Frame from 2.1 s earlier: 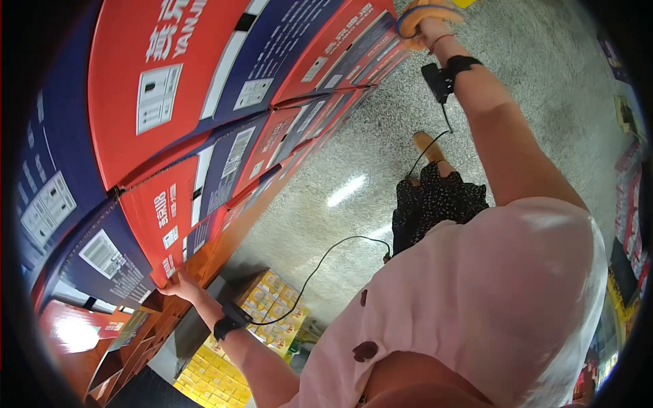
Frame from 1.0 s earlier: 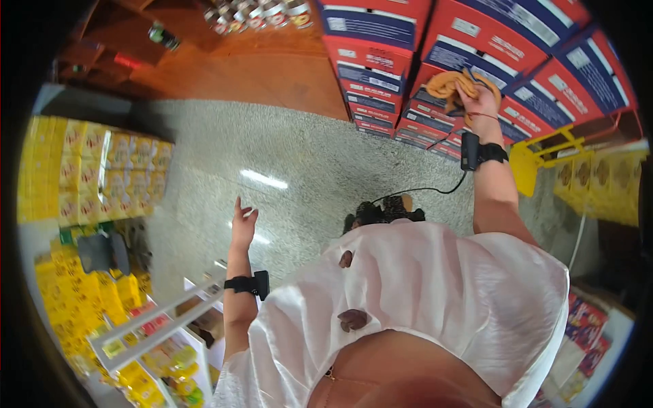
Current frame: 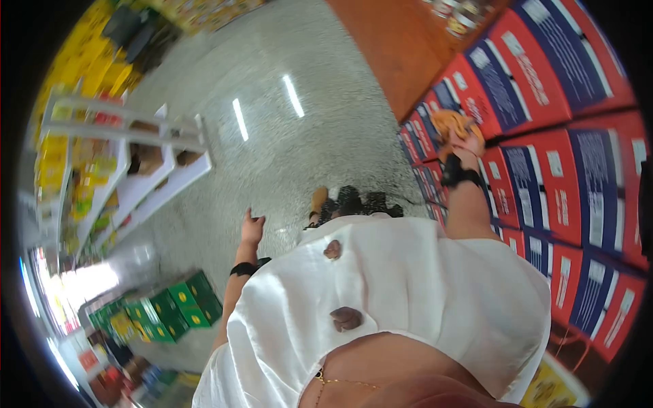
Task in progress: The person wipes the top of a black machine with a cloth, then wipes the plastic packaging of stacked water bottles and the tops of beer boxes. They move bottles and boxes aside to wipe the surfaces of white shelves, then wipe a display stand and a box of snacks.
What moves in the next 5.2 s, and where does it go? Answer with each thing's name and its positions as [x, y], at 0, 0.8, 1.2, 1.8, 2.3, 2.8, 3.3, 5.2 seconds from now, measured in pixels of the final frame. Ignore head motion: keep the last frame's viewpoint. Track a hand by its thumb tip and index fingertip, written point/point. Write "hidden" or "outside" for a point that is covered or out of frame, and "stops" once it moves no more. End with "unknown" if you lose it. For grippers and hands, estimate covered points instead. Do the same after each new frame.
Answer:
orange cloth with dark trim: [453, 126] [410, 54] [196, 185] [117, 191] [88, 205] [101, 184] [94, 195] [125, 196]
left hand: [262, 218]/[247, 210] [237, 282]/[225, 278] [168, 249]/[157, 236] [119, 199]/[113, 186] [87, 205]/[84, 208] [110, 184]/[106, 177] [99, 198]/[97, 194] [125, 189]/[127, 185]
right hand: [462, 122]/[461, 115] [402, 61]/[404, 51] [200, 185]/[199, 181] [117, 194]/[119, 193] [168, 153]/[174, 151] [147, 202]/[153, 199] [163, 245]/[169, 244] [165, 242]/[167, 240]

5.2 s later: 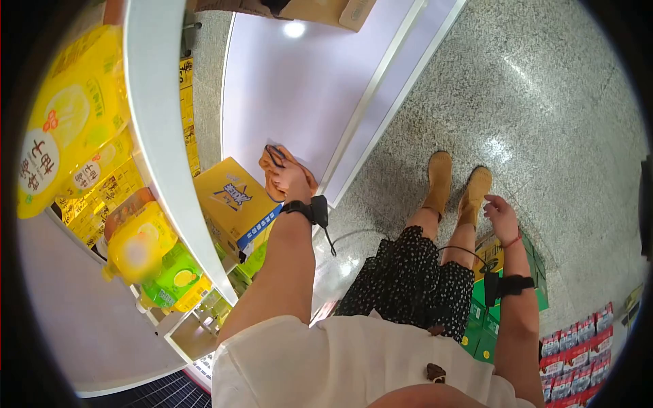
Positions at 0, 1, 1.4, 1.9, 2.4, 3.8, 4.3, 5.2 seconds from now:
orange cloth with dark trim: [284, 169] [270, 160] [261, 39] [284, 183] [320, 85] [133, 217] [173, 229] [172, 396]
left hand: [274, 152]/[272, 142] [265, 137]/[263, 139] [284, 23]/[263, 20] [279, 160]/[277, 157] [346, 93]/[329, 82] [238, 311]/[225, 296] [239, 318]/[224, 302] [236, 318]/[223, 302]
right hand: [489, 206]/[487, 198] [492, 201]/[488, 195] [483, 197]/[480, 192] [499, 208]/[495, 202] [498, 199]/[494, 192] [151, 235]/[125, 201] [193, 248]/[178, 229] outside/[149, 393]

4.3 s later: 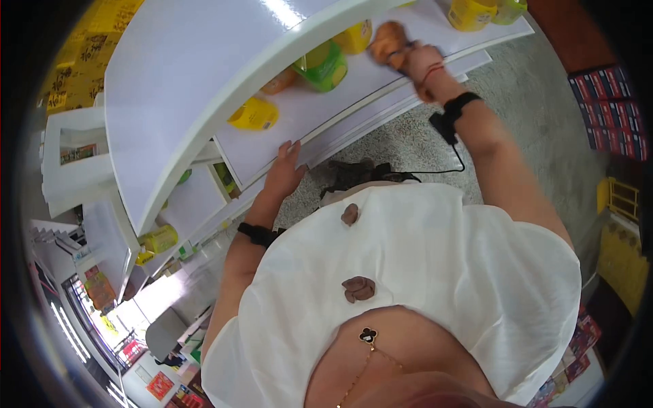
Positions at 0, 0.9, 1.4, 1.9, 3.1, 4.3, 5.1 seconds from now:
orange cloth with dark trim: [395, 49] [433, 100] outside [122, 176] [189, 41] [197, 194] [202, 192]
left hand: [305, 168]/[297, 144] [296, 169]/[286, 148] [256, 184]/[248, 170] [257, 192]/[249, 172] [211, 220]/[199, 210] [197, 245]/[189, 231] [194, 250]/[186, 238]
right hand: [410, 66]/[409, 53] [464, 91]/[446, 62] outside [136, 186]/[123, 157] [186, 59]/[199, 17] [204, 206]/[199, 192] [207, 204]/[203, 193]

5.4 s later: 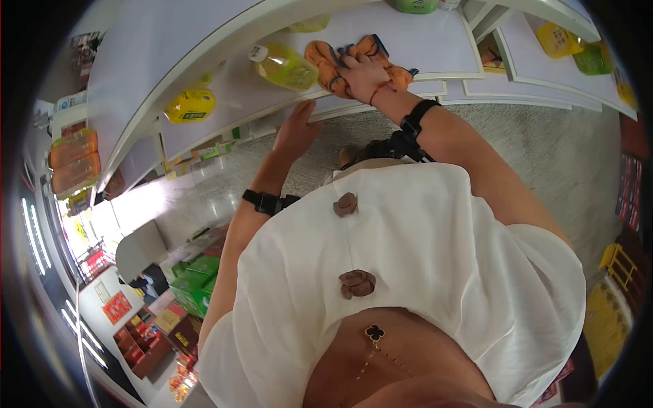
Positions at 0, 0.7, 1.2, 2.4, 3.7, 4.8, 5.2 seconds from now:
orange cloth with dark trim: [349, 65] [341, 76] [406, 59] [231, 100] [234, 91] [180, 127] [182, 130]
left hand: [320, 125]/[312, 103] [253, 137]/[244, 117] [254, 139]/[244, 118] [189, 161]/[185, 144] [182, 164]/[178, 147] [170, 178]/[167, 161] [153, 165]/[150, 155]
right hand: [354, 82]/[346, 66] [343, 95]/[350, 83] [401, 76]/[412, 66] [238, 117]/[235, 100] [240, 108]/[239, 95] [182, 140]/[184, 131] [188, 137]/[186, 129]

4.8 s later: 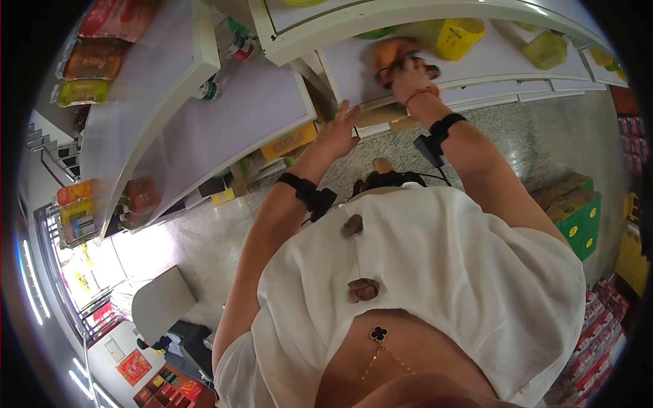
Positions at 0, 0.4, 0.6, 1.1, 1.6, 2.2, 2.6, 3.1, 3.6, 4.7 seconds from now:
orange cloth with dark trim: [398, 60] [393, 67] [414, 60] [312, 108] [237, 117] [265, 86] [205, 153] [240, 111] [193, 168] [214, 143]
left hand: [356, 140]/[357, 110] [296, 124]/[286, 107] [265, 144]/[250, 130] [251, 163]/[239, 145] [217, 183]/[206, 166] [211, 186]/[205, 168] [207, 188]/[201, 173] [182, 196]/[177, 183] [179, 205]/[175, 190] [179, 205]/[173, 189]
right hand: [399, 79]/[401, 68] [408, 77]/[402, 66] [414, 72]/[416, 60] [311, 105]/[312, 92] [242, 138]/[239, 124] [269, 103]/[268, 89] [219, 164]/[210, 157] [243, 125]/[245, 112] [200, 172]/[197, 163] [214, 150]/[216, 142]

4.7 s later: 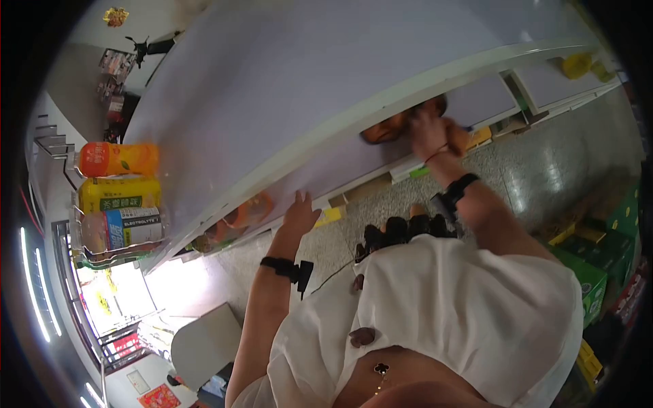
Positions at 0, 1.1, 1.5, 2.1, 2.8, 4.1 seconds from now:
orange cloth with dark trim: [410, 122] outside [197, 122] outside [176, 170] hidden
right hand: [411, 132]/[410, 123] outside [207, 152]/[208, 114] [518, 8]/outside [193, 190]/[185, 164] [507, 49]/[502, 28]

